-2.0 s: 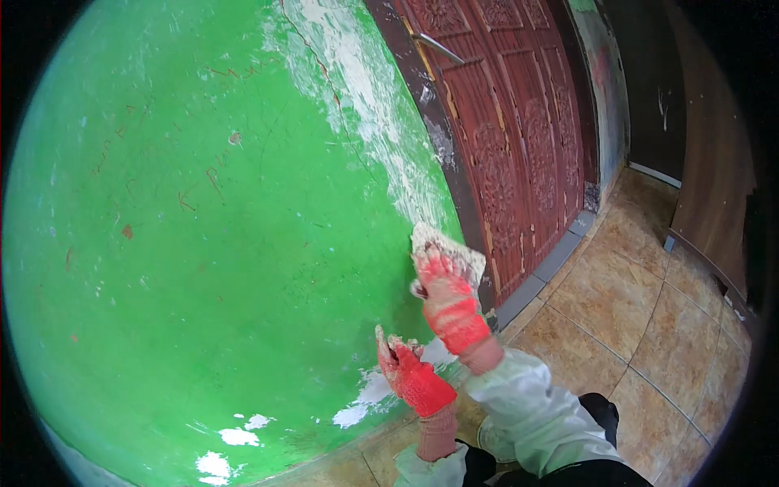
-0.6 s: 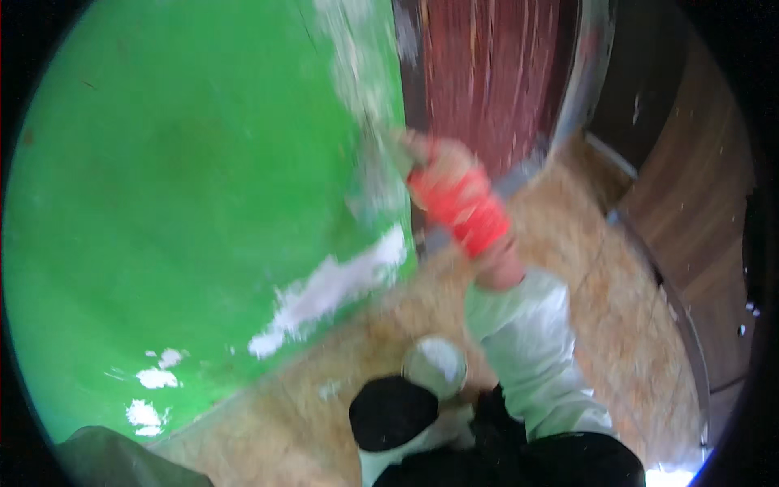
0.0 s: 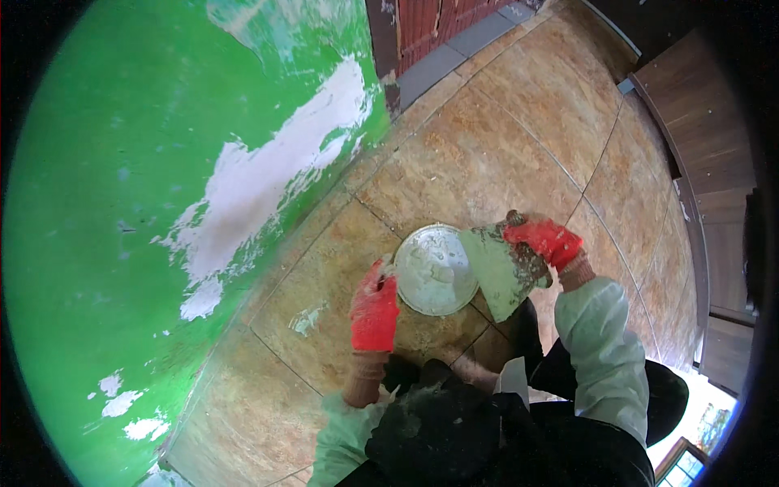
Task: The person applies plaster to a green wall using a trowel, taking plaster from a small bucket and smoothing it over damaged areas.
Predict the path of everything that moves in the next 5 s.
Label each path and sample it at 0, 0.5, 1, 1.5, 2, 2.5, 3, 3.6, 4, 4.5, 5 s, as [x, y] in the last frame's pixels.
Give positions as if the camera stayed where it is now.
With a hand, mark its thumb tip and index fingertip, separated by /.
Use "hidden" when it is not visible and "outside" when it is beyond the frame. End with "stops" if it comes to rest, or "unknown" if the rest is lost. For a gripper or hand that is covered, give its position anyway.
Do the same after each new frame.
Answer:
plaster-covered wide trowel: [505, 265] [467, 287] [445, 292] [433, 235] hidden hidden hidden hidden outside outside hidden
left hand: [391, 279]/[383, 262] [420, 262]/[402, 238] [415, 267]/[411, 249] [394, 188]/[386, 160] unknown
right hand: [506, 234]/[506, 238] [476, 259]/[477, 268] [458, 271]/[460, 273] [462, 221]/[452, 213] unknown

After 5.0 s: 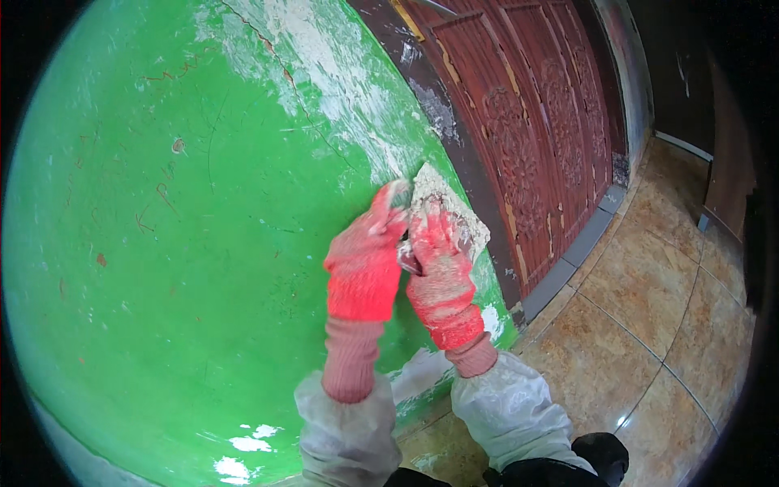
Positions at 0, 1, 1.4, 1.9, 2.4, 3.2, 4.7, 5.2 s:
plaster-covered wide trowel: [444, 219] [445, 210] [448, 214] [448, 223] [452, 217] [479, 238] [442, 228] [434, 228]
left hand: [397, 222]/[392, 192] [390, 362]/[378, 342] [394, 364]/[382, 341] [390, 347]/[379, 324] [423, 281]/[412, 257] [453, 282]/[452, 256] [407, 227]/[408, 187] [392, 222]/[399, 169]
right hand: [411, 259]/[413, 214] [414, 249]/[420, 206] [405, 245]/[417, 204] [402, 248]/[412, 208] [421, 261]/[448, 205] [459, 281]/[487, 224] [423, 284]/[430, 237] [408, 274]/[418, 219]

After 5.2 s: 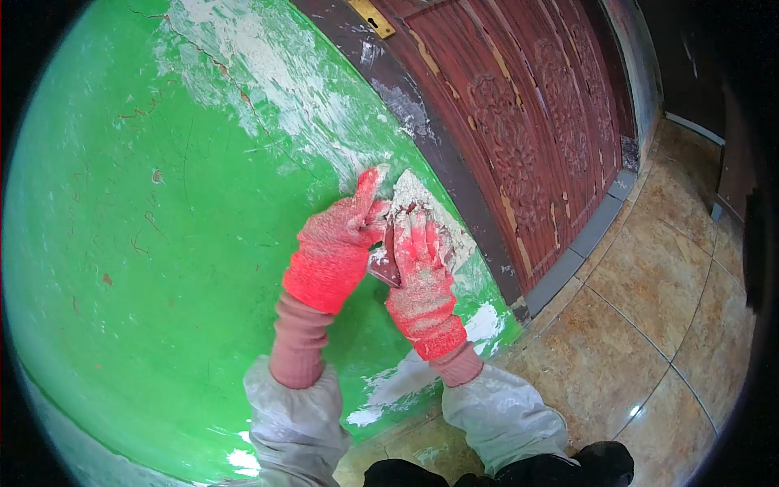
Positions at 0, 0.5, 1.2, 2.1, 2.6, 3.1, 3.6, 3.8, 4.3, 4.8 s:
plaster-covered wide trowel: [422, 229] [429, 225] [427, 243] [425, 227] [432, 218] [440, 246] [445, 204] [448, 228] [423, 217] [456, 229]
left hand: [376, 226]/[378, 173] [383, 227]/[382, 171] [410, 205]/[439, 166] [376, 222]/[364, 185] [387, 303]/[361, 282] [372, 279]/[352, 252] [415, 327]/[397, 303] [421, 331]/[405, 307] [403, 337]/[384, 312] [408, 242]/[411, 217]
right hand: [399, 275]/[404, 221] [391, 264]/[398, 217] [376, 265]/[391, 226] [392, 259]/[392, 219] [398, 259]/[395, 217] [421, 280]/[415, 242] [422, 244]/[415, 199] [432, 265]/[417, 225] [440, 259]/[420, 209] [424, 273]/[422, 240]

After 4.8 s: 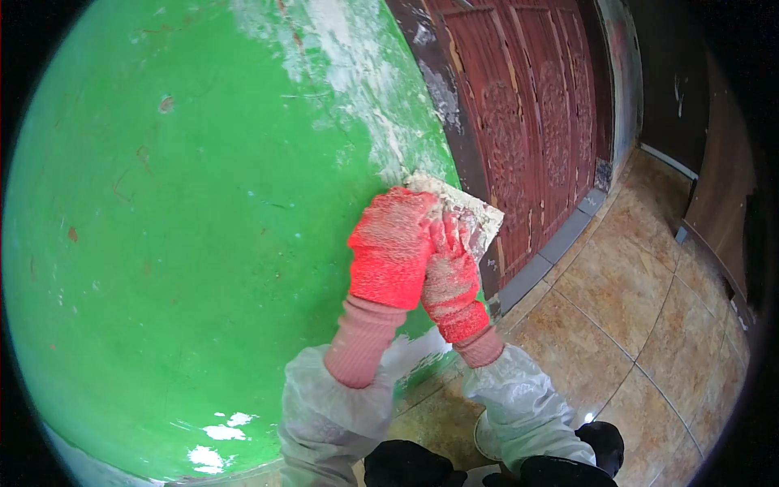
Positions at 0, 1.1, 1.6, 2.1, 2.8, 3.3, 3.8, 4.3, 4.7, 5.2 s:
plaster-covered wide trowel: [454, 219] [446, 237] [449, 208] [443, 240] [454, 207] [485, 224] [481, 279] [479, 279] [479, 255] [439, 220]
left hand: [418, 225]/[424, 200] [413, 246]/[417, 225] [392, 269]/[383, 255] [417, 259]/[423, 236] [414, 259]/[402, 236] [401, 255]/[383, 239] [423, 270]/[403, 248] [414, 240]/[406, 210] [406, 217]/[396, 180] [401, 233]/[381, 186]
right hand: [418, 260]/[420, 227] [421, 275]/[415, 240] [416, 245]/[414, 199] [411, 275]/[415, 243] [427, 254]/[428, 210] [472, 274]/[486, 220] [482, 302]/[491, 284] [483, 300]/[487, 286] [472, 292]/[481, 248] [413, 276]/[410, 221]

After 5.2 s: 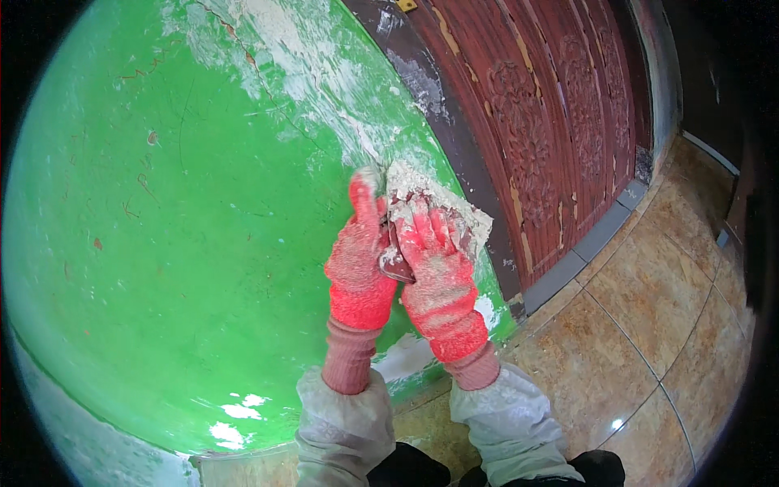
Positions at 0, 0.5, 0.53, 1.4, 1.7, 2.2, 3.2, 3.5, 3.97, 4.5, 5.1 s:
plaster-covered wide trowel: [433, 219] [441, 217] [442, 216] [452, 235] [447, 221] [468, 239] [438, 252] [439, 247] [430, 231] [431, 238] [468, 260]
left hand: [389, 233]/[363, 187] [398, 232]/[409, 197] [399, 232]/[408, 197] [379, 269]/[367, 238] [385, 291]/[375, 262] [394, 232]/[363, 205] [388, 223]/[364, 186] [394, 224]/[371, 186] [393, 228]/[377, 188] [408, 240]/[389, 206] [431, 257]/[409, 219]
right hand: [407, 276]/[400, 221] [400, 252]/[407, 220] [399, 251]/[407, 220] [429, 276]/[431, 236] [408, 254]/[405, 214] [461, 283]/[467, 232] [449, 269]/[451, 257] [445, 266]/[449, 250] [424, 254]/[434, 215] [431, 253]/[442, 210] [486, 271]/[484, 266]

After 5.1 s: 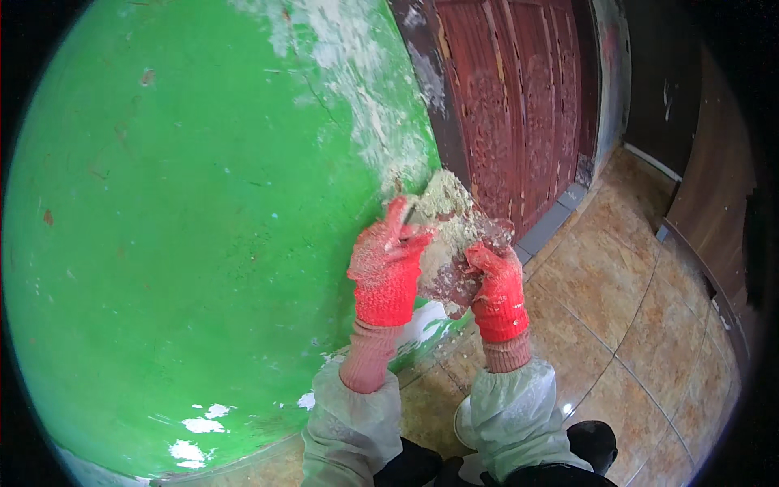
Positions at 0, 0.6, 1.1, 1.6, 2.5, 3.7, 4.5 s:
plaster-covered wide trowel: [455, 241] [508, 376] [526, 407] [485, 361] [470, 364] [459, 370] [458, 369]
left hand: [424, 238]/[404, 203] [450, 403]/[443, 393] [449, 412]/[442, 405] [444, 364]/[434, 348] stops
right hand: [472, 250]/[469, 246] [526, 363]/[524, 370] [546, 395]/[540, 400] [497, 363]/[497, 358] [483, 355]/[482, 357] [464, 368]/[465, 372] [464, 366]/[466, 370]

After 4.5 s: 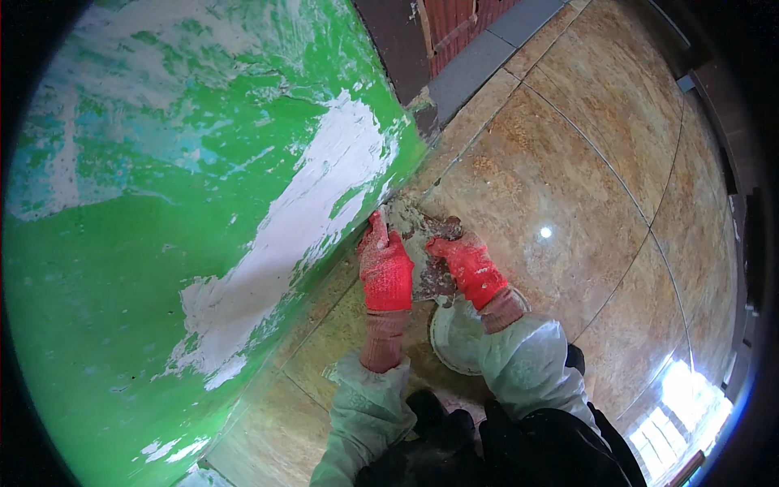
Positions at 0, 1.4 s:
plaster-covered wide trowel: [420, 247] [429, 265]
right hand: [430, 244]/[434, 246] [443, 258]/[445, 264]

